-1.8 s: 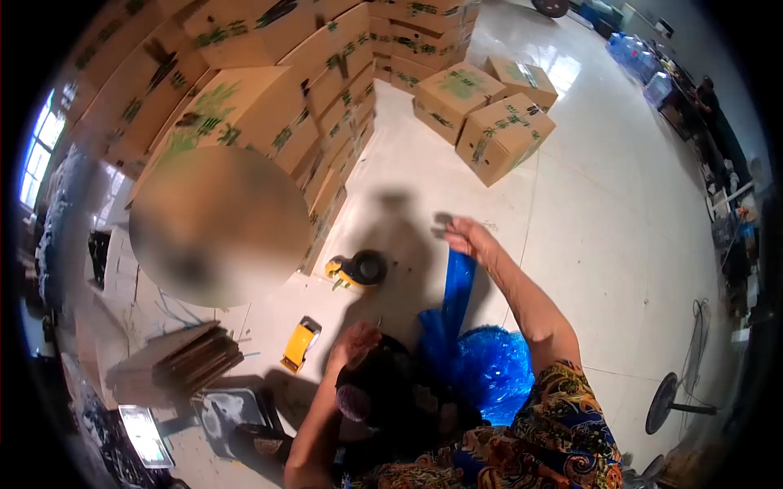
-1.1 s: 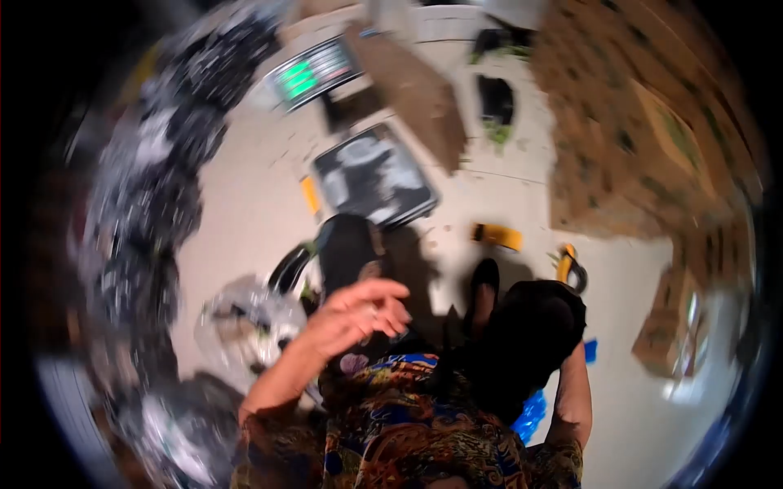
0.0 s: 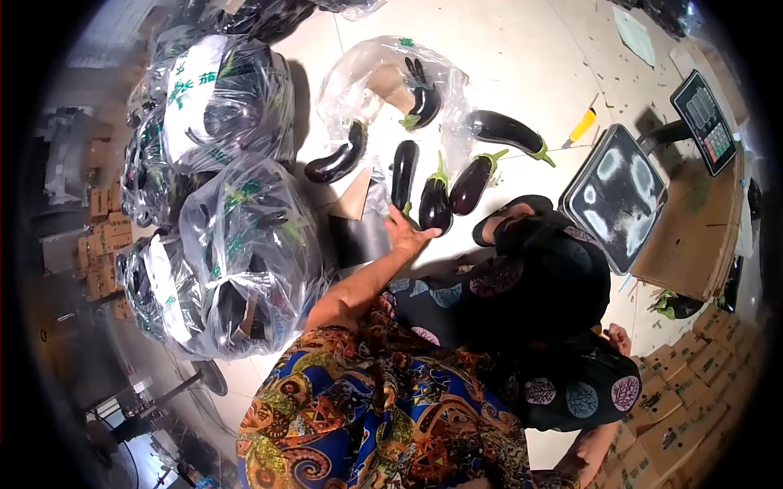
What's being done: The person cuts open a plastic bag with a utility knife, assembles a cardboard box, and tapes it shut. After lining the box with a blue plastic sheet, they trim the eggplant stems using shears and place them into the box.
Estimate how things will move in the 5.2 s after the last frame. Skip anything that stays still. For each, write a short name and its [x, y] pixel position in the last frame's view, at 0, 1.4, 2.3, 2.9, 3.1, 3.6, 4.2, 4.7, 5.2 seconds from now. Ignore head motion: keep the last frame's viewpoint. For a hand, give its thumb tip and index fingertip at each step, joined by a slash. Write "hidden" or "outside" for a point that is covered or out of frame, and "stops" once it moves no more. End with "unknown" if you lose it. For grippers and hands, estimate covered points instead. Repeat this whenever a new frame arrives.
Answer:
yellow utility knife: [581, 127] [581, 127] [581, 127] [581, 127] [581, 127] [582, 96] [435, 173] [421, 179] [407, 186]
platform scale: [615, 198] [615, 198] [606, 205] [586, 212] stops
stack of flattened cardboard boxes: [695, 226] [695, 226] [695, 242] [679, 255] [682, 251] [679, 249] stops
left hand: [437, 234]/[387, 205] [543, 183]/[536, 173] [565, 210]/[562, 203] [576, 135]/[572, 123] [584, 133]/[576, 118] [585, 104]/[579, 106] [430, 176]/[427, 174] [398, 181]/[394, 173] [415, 216]/[417, 212]
right hand: [613, 332]/[608, 329] [718, 289]/[736, 306] [693, 275]/[721, 266] [681, 300]/[708, 294] [683, 293]/[709, 295] [685, 291]/[707, 296] [685, 305]/[700, 307] [658, 306]/[680, 288] [592, 315]/[599, 283]

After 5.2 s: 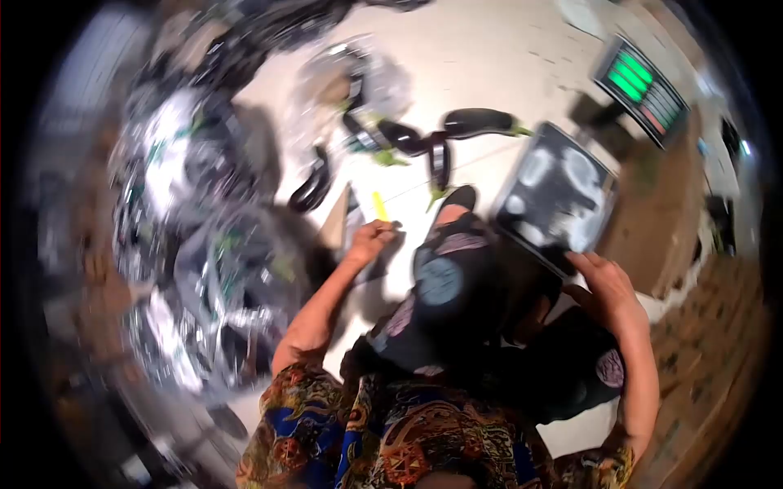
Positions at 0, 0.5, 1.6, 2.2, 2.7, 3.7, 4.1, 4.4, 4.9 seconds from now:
knotted plastic bag of eggplants: [239, 287] [239, 287] [277, 272] [296, 270] stops
curved eggplant: [314, 183] [314, 183] [314, 183] [314, 183] [343, 161] [375, 116] [372, 116] [362, 110] [395, 92]
left hand: [392, 234]/[394, 230] [227, 320]/[210, 304] [326, 281]/[333, 277] [269, 155]/[280, 142] [354, 157]/[324, 130] [356, 132]/[338, 121] [342, 132]/[332, 123] [346, 127]/[323, 100] [318, 144]/[313, 120]
right hand: [573, 289]/[573, 257] [393, 245]/[374, 214] [460, 201]/[455, 200] [462, 203]/[456, 208] [446, 204]/[445, 205] [387, 166]/[397, 126] [380, 153]/[392, 121] [383, 149]/[388, 108] [421, 119]/[402, 103]

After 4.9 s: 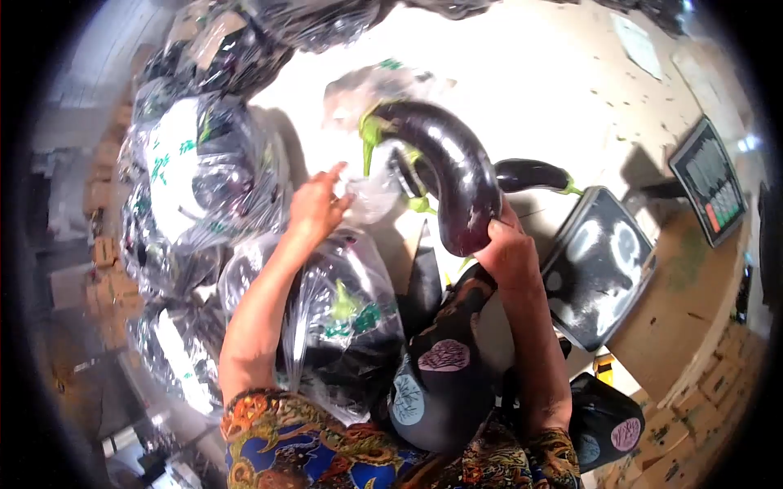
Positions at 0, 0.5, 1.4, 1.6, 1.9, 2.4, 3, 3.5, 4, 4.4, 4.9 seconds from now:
curved eggplant: [453, 165] [595, 254] hidden hidden hidden hidden hidden hidden hidden hidden hidden
short eggplant: [392, 111] [392, 111] [392, 111] [392, 111] [392, 111] [392, 111] [393, 112] [390, 134] [492, 133] [517, 129] [517, 129]
slender eggplant: [407, 175] [407, 175] [407, 175] [407, 175] [407, 175] [407, 175] [407, 175] [407, 175] [407, 175] [407, 175] [432, 183]
plump eggplant: [441, 180] [441, 180] [441, 180] [441, 180] [441, 180] [441, 180] [441, 180] [441, 180] [441, 180] [481, 173] [477, 162]
reddish-purple eggplant: [480, 217] [480, 217] [480, 217] [480, 217] [480, 217] [480, 217] [480, 217] [480, 217] [484, 229] [496, 221] [499, 214]
left hand: [346, 200]/[341, 167] [514, 259]/[514, 210] [729, 322]/[722, 300] [593, 228]/[591, 227] [440, 186]/[440, 171] [426, 205]/[421, 160] [397, 140]/[384, 121] [389, 123]/[381, 134] [480, 132]/[476, 140] [467, 171]/[463, 140] [454, 185]/[438, 169]
right hand: [485, 226]/[459, 181] [659, 292]/[622, 255] [582, 429]/[595, 410] [579, 417]/[590, 403] [567, 408]/[577, 385] [562, 352]/[563, 324] [522, 300]/[520, 280] [497, 279]/[497, 262] [477, 241]/[492, 236] [496, 227]/[499, 231] [490, 225]/[503, 219]

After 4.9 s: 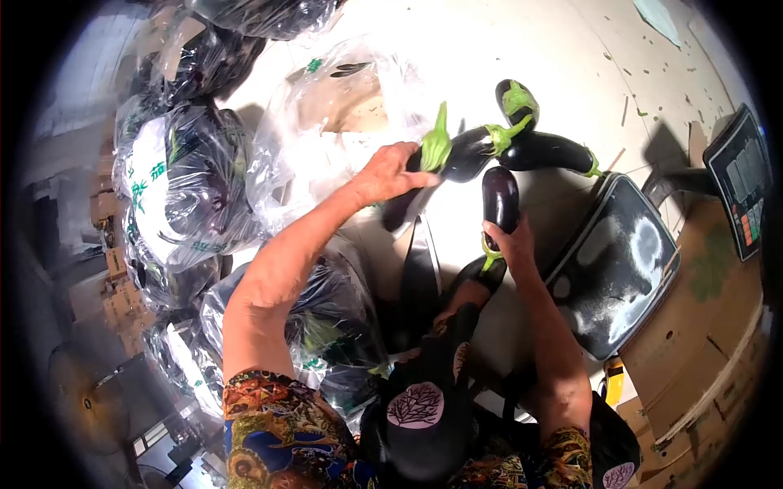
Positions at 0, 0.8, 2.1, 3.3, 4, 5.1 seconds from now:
loose clear plastic bag: [336, 128] [343, 143] [292, 188] [200, 242] [481, 165] [525, 204]
black paper sheet: [416, 271] [404, 274] [571, 166] hidden hidden hidden
slender eggplant: [410, 183] [447, 201] stops
left hand: [435, 185]/[419, 164] [374, 78]/[384, 70] [176, 287]/[182, 266] unknown
right hand: [487, 224]/[504, 213] [401, 268]/[418, 273] unknown

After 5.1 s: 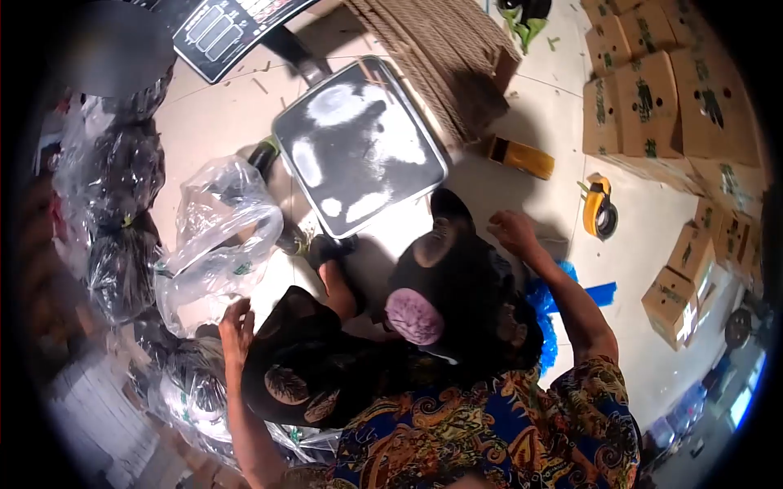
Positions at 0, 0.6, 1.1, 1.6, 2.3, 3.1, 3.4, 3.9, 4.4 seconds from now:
blue plastic sheeting: [553, 308] [553, 308] [553, 308] [553, 308] [551, 335] [428, 435] stops
stack of flattened cardboard boxes: [440, 61] [440, 61] [451, 58] [453, 31] [445, 62] [388, 56] stops
loose clear plastic bag: [220, 238] [216, 295] [216, 301] stops
slender eggplant: [252, 262] [252, 262] [252, 262] [252, 262] [252, 262] [252, 262] [332, 220] [291, 222] [296, 230]
left hand: [250, 315]/[246, 301] [222, 331]/[222, 329] [247, 291]/[242, 268] [431, 114]/[520, 87] [397, 107]/[486, 67] [288, 299]/[284, 279] [350, 252]/[320, 223] [305, 245]/[280, 242] [355, 221]/[343, 216]
right hand: [491, 226]/[492, 222] [468, 219]/[470, 215] [459, 179]/[457, 152] [462, 208]/[474, 183] [524, 339]/[529, 336] [533, 274]/[540, 262] [520, 231]/[525, 223] [468, 167]/[476, 171] [451, 154]/[463, 151]

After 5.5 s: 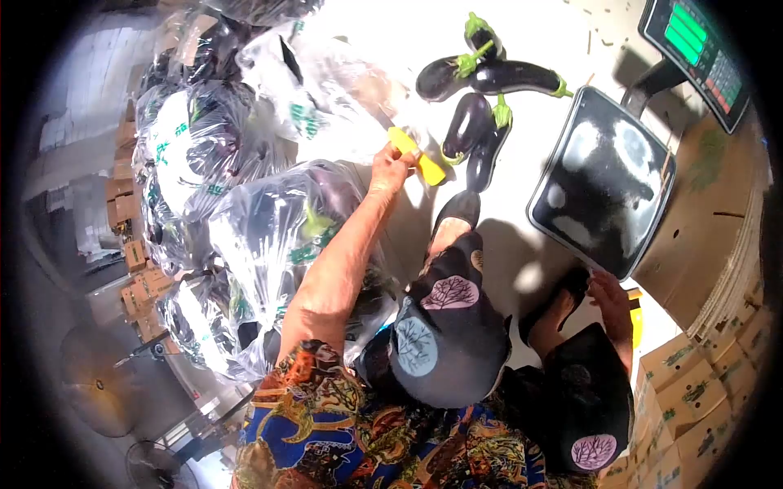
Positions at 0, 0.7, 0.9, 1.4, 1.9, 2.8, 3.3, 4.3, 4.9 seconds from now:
yellow utility knife: [416, 155] [282, 328] [226, 347] [281, 362] [274, 371] [280, 370] [263, 374] [292, 364] [287, 361]
knotted plastic bag of eggplants: [294, 251] [294, 251] [294, 251] [292, 277] [291, 279] [290, 284] [285, 290] [300, 271] [297, 277]
left hand: [416, 152]/[413, 148] [272, 308]/[279, 274] [197, 330]/[201, 304] [256, 355]/[251, 349] [252, 360]/[244, 356] [248, 373]/[242, 370] [248, 378]/[241, 382] [248, 340]/[239, 324] [245, 343]/[240, 332]
right hand: [594, 285]/[593, 272] [398, 303]/[416, 247] [286, 337]/[304, 314] [303, 376]/[308, 370] [290, 386]/[299, 377] [302, 385]/[309, 378] [281, 388]/[284, 378] [309, 380]/[314, 375] [302, 377]/[309, 370]

